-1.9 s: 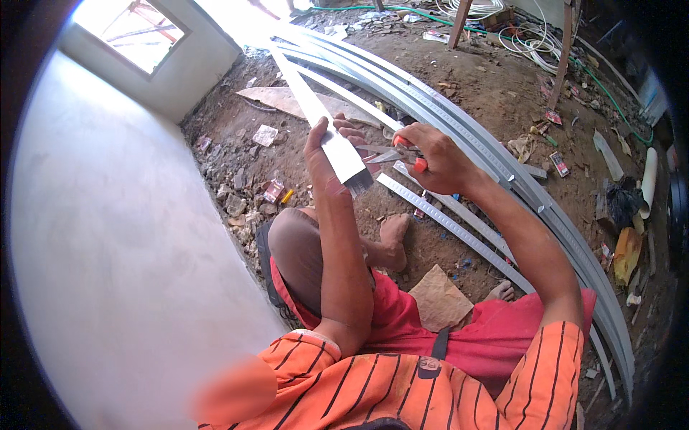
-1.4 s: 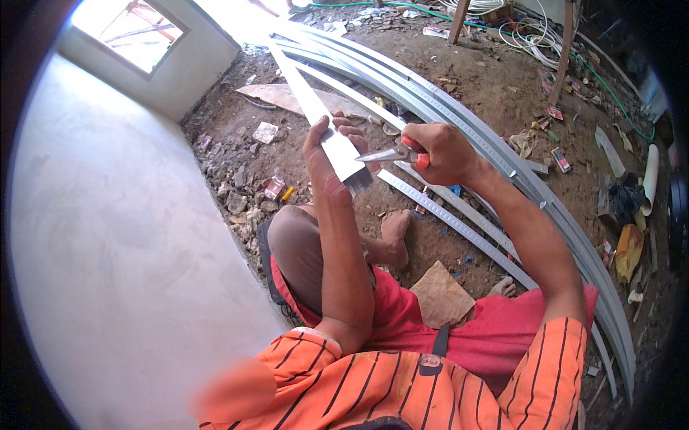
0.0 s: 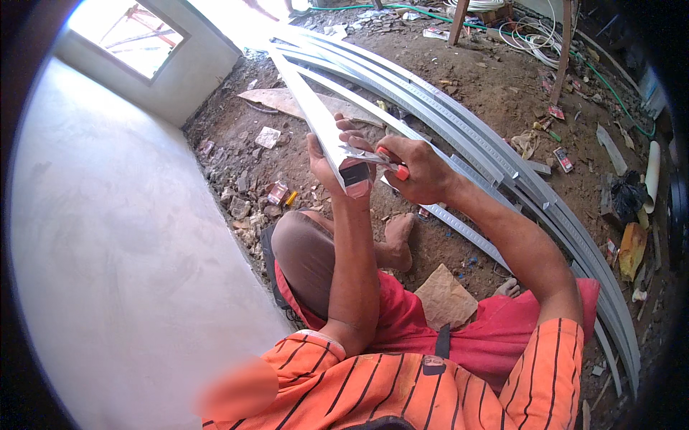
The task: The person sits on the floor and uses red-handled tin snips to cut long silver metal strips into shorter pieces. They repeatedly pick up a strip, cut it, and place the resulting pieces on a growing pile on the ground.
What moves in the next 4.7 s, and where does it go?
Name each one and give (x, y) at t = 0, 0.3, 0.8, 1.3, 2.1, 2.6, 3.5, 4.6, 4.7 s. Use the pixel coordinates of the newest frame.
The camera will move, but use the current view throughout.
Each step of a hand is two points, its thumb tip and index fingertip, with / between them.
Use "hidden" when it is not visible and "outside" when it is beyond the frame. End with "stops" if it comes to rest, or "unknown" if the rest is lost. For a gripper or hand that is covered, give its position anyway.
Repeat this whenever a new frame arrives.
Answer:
red-handled tin snips: (381, 160) (409, 139) (544, 249) (544, 264) (542, 286) stops
long silver metal strip: (317, 116) (320, 116) (362, 106) (427, 94) (565, 204) (575, 223) (534, 108) (602, 212) (617, 177)
left hand: (308, 136)/(335, 114) (313, 129)/(342, 115) (418, 137)/(425, 139) (527, 150)/(533, 155) (436, 115)/(443, 87) (387, 72)/(392, 62) (282, 179)/(276, 165) (530, 122)/(527, 116) (486, 108)/(483, 106)
right hand: (391, 170)/(387, 155) (413, 145)/(408, 128) (545, 243)/(549, 230) (524, 242)/(546, 218) (621, 298)/(628, 273) unknown

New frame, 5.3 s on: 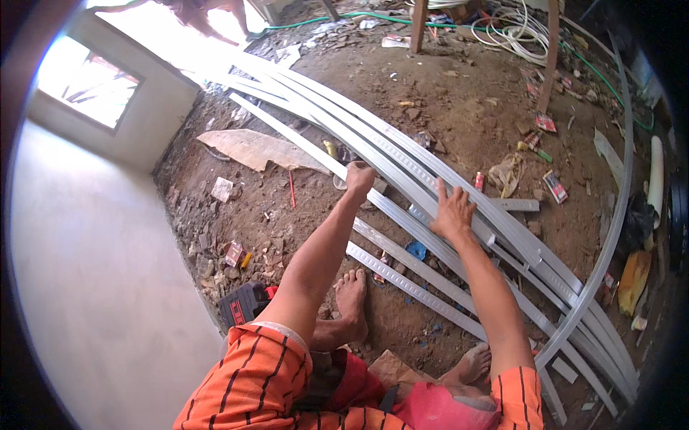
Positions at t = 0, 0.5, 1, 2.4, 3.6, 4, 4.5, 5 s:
pair of long silver metal strips: (415, 181) (459, 210) (560, 294) (556, 154) (546, 148) (589, 231) (621, 217) (621, 217)
long silver metal strip: hidden hidden hidden hidden hidden (481, 191) (470, 179) (532, 266)
left hand: (372, 171)/(365, 164) (357, 157)/(388, 125) (422, 187)/(455, 161) (258, 220)/(264, 187) (545, 148)/(533, 137) (541, 178)/(540, 164) (401, 154)/(410, 123) (388, 151)/(398, 141)
right hand: (436, 224)/(445, 180) (559, 354)/(579, 318) unknown

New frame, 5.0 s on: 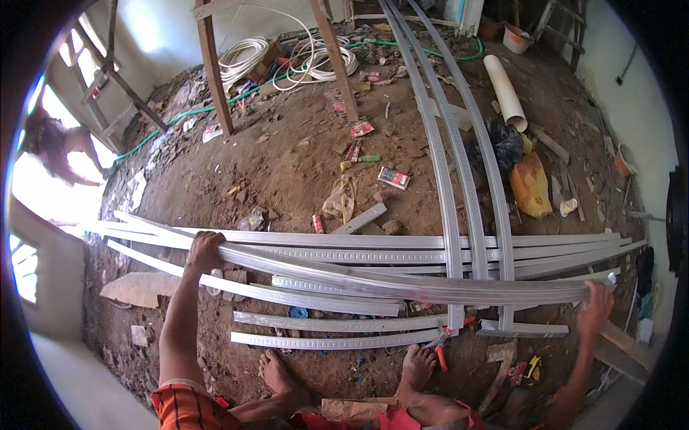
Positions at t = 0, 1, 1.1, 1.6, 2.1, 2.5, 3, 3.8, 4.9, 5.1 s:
long silver metal strip: (361, 282) (423, 184) (377, 192) (288, 180) (349, 183) (407, 226) (491, 273) (406, 267) (424, 239) (435, 231)
left hand: (220, 255)/(222, 243) (235, 318)/(233, 247) (192, 358)/(174, 321) (234, 368)/(220, 353) (351, 216)/(348, 216) (390, 277)/(400, 279) (435, 268)/(466, 271) (387, 296)/(440, 303) (389, 305)/(431, 299) (397, 309)/(439, 300)
right hand: (581, 300)/(588, 280) (346, 206)/(362, 188) (322, 218)/(333, 199) (297, 133)/(316, 130) (427, 250)/(433, 228) (494, 388)/(504, 377) (468, 412)/(476, 404) (491, 385)/(499, 374) (479, 384)/(486, 377) (509, 380)/(516, 374)

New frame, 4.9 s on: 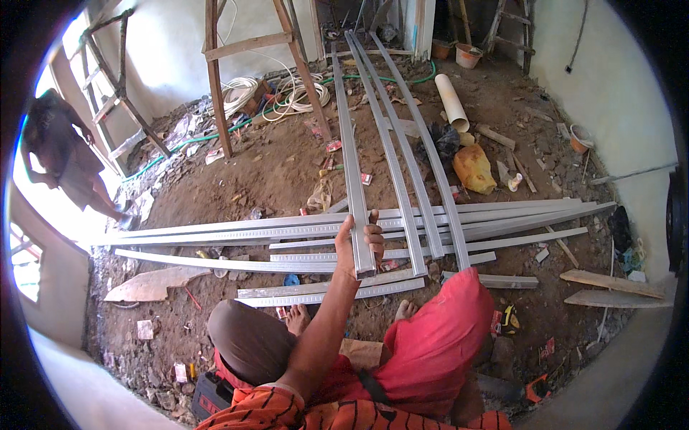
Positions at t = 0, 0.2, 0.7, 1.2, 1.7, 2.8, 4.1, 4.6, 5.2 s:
red-handled tin snips: hidden hidden (424, 208) (388, 287) (374, 324) (402, 315) (469, 254) (473, 253) (464, 253)
long silver metal strip: (349, 150) (351, 144) (367, 151) (346, 147) (349, 169) (371, 181) (361, 172) (369, 165) (368, 170)
left hand: (349, 216)/(374, 210) (353, 214)/(379, 207) (395, 237)/(394, 245) (358, 229)/(356, 225) (368, 237)/(367, 247) (388, 234)/(385, 243) (372, 232)/(388, 233) (391, 228)/(405, 232) (390, 231)/(402, 234)
right hand: (455, 326)/(461, 322) (479, 312)/(484, 307) (398, 225)/(412, 230) (362, 290)/(374, 288) (362, 321)/(364, 329) (391, 321)/(398, 324) (463, 270)/(463, 246) (469, 266)/(467, 245) (457, 269)/(456, 248)

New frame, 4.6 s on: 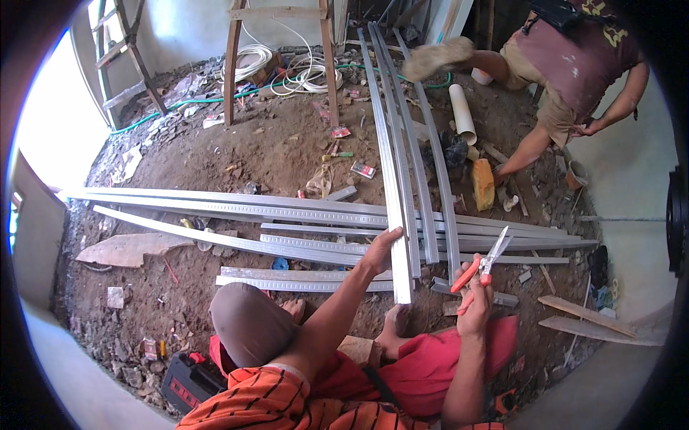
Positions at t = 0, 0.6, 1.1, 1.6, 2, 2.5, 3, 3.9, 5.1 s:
red-handled tin snips: (484, 266) (476, 264) (466, 266) (445, 288) (402, 320) (395, 301) (394, 301) (377, 316) (359, 335)
long silver metal strip: (388, 161) (384, 166) (382, 162) (381, 163) (381, 183) (381, 191) (380, 192) (367, 153) (360, 153)
left hand: (399, 227)/(411, 234) (396, 230)/(406, 235) (389, 220)/(405, 227) (390, 203)/(404, 215) (382, 208)/(398, 221) (387, 216)/(392, 217) (387, 221)/(392, 219) (366, 241)/(376, 248) (355, 235)/(373, 244)
right hand: (478, 277)/(476, 258) (466, 279)/(465, 259) (448, 283)/(454, 264) (438, 303)/(432, 286) (385, 343)/(389, 319) (382, 320)/(384, 305) (385, 323)/(384, 317) (371, 325)/(390, 313) (366, 349)/(371, 340)

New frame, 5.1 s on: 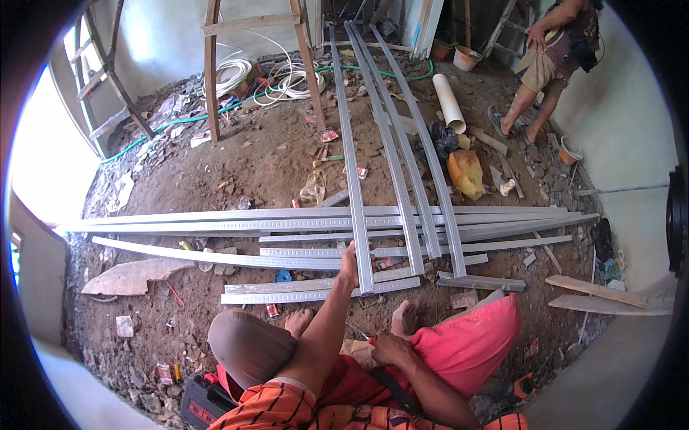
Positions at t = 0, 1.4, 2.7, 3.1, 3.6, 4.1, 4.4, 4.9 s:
red-handled tin snips: (369, 339) (401, 304) (403, 310) (408, 299) (407, 302) stops
long silver metal strip: (349, 156) (374, 194) (378, 201) (379, 201) (383, 206) stops
left hand: (353, 239)/(373, 246) (374, 210)/(395, 222) (379, 211)/(399, 222) (390, 211)/(400, 227) stops
right hand: (378, 352)/(381, 342) (392, 325)/(393, 310) (395, 328)/(396, 317) (400, 318)/(399, 312) (398, 320)/(395, 325) (401, 321)/(397, 323) (400, 319)/(398, 323) (395, 319)/(397, 322)

